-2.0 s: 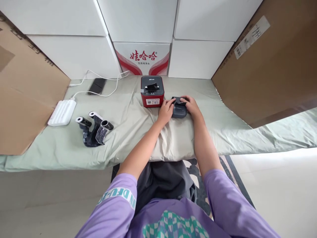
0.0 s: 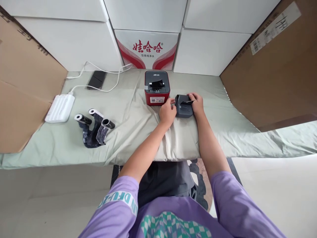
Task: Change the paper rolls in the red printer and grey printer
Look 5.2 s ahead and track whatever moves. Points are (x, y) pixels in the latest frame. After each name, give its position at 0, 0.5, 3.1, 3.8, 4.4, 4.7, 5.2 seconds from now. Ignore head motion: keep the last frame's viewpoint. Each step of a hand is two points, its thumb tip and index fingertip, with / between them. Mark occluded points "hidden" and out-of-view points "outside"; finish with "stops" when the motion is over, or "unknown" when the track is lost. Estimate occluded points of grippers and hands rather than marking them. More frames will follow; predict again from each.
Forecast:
small grey printer with hinged lid: (184, 106) (184, 106) (159, 96) stops
black paper roll: hidden hidden hidden (159, 81) (159, 85) (159, 86) (158, 68)
left hand: (173, 106)/(176, 100) (172, 107)/(176, 101) (144, 90)/(140, 94) (143, 88)/(142, 90) stops
right hand: (189, 93)/(186, 97) (189, 93)/(187, 97) (167, 82)/(164, 84) (160, 76)/(157, 76) (163, 87)/(158, 84) (162, 87)/(159, 87) (160, 75)/(156, 67)

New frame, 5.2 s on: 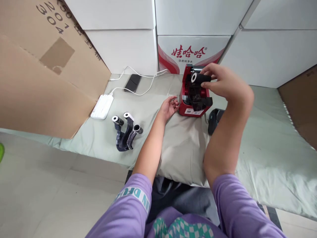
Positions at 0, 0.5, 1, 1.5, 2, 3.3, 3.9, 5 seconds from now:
black paper roll: (200, 79) (140, 101) (141, 106) (141, 110) (141, 114) stops
black paper roll: (129, 118) (129, 118) (129, 118) (127, 117) (189, 63) (195, 93) (196, 91) hidden
left hand: (175, 97)/(175, 98) (174, 97)/(175, 97) (175, 97)/(175, 97) (175, 96)/(175, 97) (174, 97)/(175, 97) (174, 97)/(175, 97) (175, 95)/(175, 97) (196, 102)/(195, 98)
right hand: (201, 86)/(198, 78) (143, 104)/(136, 96) (128, 111)/(123, 106) (125, 116)/(128, 116) (195, 68)/(194, 58) (196, 92)/(192, 88) (207, 78)/(201, 76) (208, 75)/(205, 76)

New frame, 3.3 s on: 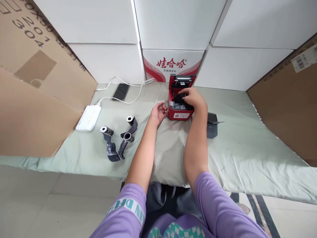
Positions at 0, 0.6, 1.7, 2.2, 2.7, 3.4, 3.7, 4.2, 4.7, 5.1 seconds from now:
left hand: (162, 103)/(163, 103) (163, 101)/(163, 102) (182, 107)/(180, 103) (181, 109)/(179, 99) (176, 107)/(177, 100) (198, 130)/(207, 117) (197, 128)/(201, 115) (194, 127)/(198, 118) (191, 127)/(196, 121) (192, 126)/(196, 121)
right hand: (181, 98)/(178, 94) (189, 85)/(184, 83) (189, 82)/(187, 83) (184, 94)/(185, 89) (187, 88)/(191, 84) (212, 105)/(209, 108) (214, 104)/(210, 108) (217, 104)/(212, 109) stops

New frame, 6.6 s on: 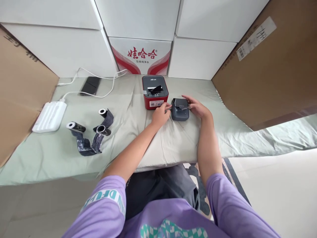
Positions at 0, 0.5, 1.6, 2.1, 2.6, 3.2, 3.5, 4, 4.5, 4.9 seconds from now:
black paper roll: (105, 114) (105, 114) (105, 114) (105, 114) (105, 114) (105, 114) (105, 114) (110, 115) (127, 61) (197, 84)
white paper roll with dark tail: hidden (180, 104) (181, 103) (193, 85) (129, 94) (129, 100) stops
right hand: (190, 108)/(182, 97) (186, 94)/(186, 97) (181, 106)/(180, 103) (194, 88)/(193, 85) (129, 93)/(126, 91) (123, 102)/(115, 96) (108, 110)/(99, 108) (112, 115)/(109, 113) (133, 59)/(130, 63) (202, 78)/(199, 80)

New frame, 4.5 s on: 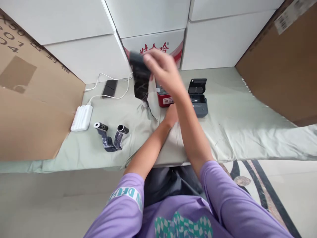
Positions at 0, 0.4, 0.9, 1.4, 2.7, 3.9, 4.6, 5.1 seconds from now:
black paper roll: (139, 61) (217, 75) (198, 87) (196, 92) (210, 87) (204, 90) (197, 96) (198, 98)
right hand: (145, 57)/(142, 63) (223, 67)/(219, 69) (202, 79)/(201, 84) (198, 86)/(198, 87) (204, 88)/(208, 81) (199, 89)/(203, 89) (195, 96)/(196, 93) unknown

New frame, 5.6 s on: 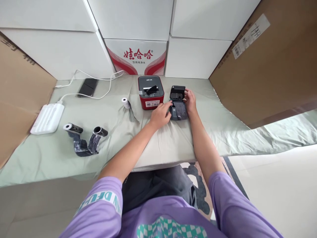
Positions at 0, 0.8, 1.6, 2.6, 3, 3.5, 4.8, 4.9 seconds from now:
black paper roll: hidden hidden hidden hidden hidden (149, 87) (149, 82) (140, 78)
left hand: (168, 113)/(174, 105) (175, 118)/(179, 103) (175, 117)/(178, 104) unknown
right hand: (191, 90)/(184, 90) (179, 102)/(178, 100) (181, 102)/(178, 99) (185, 95)/(183, 97) (184, 95)/(183, 97) (182, 96)/(181, 99) (184, 95)/(183, 97) (184, 95)/(183, 97)

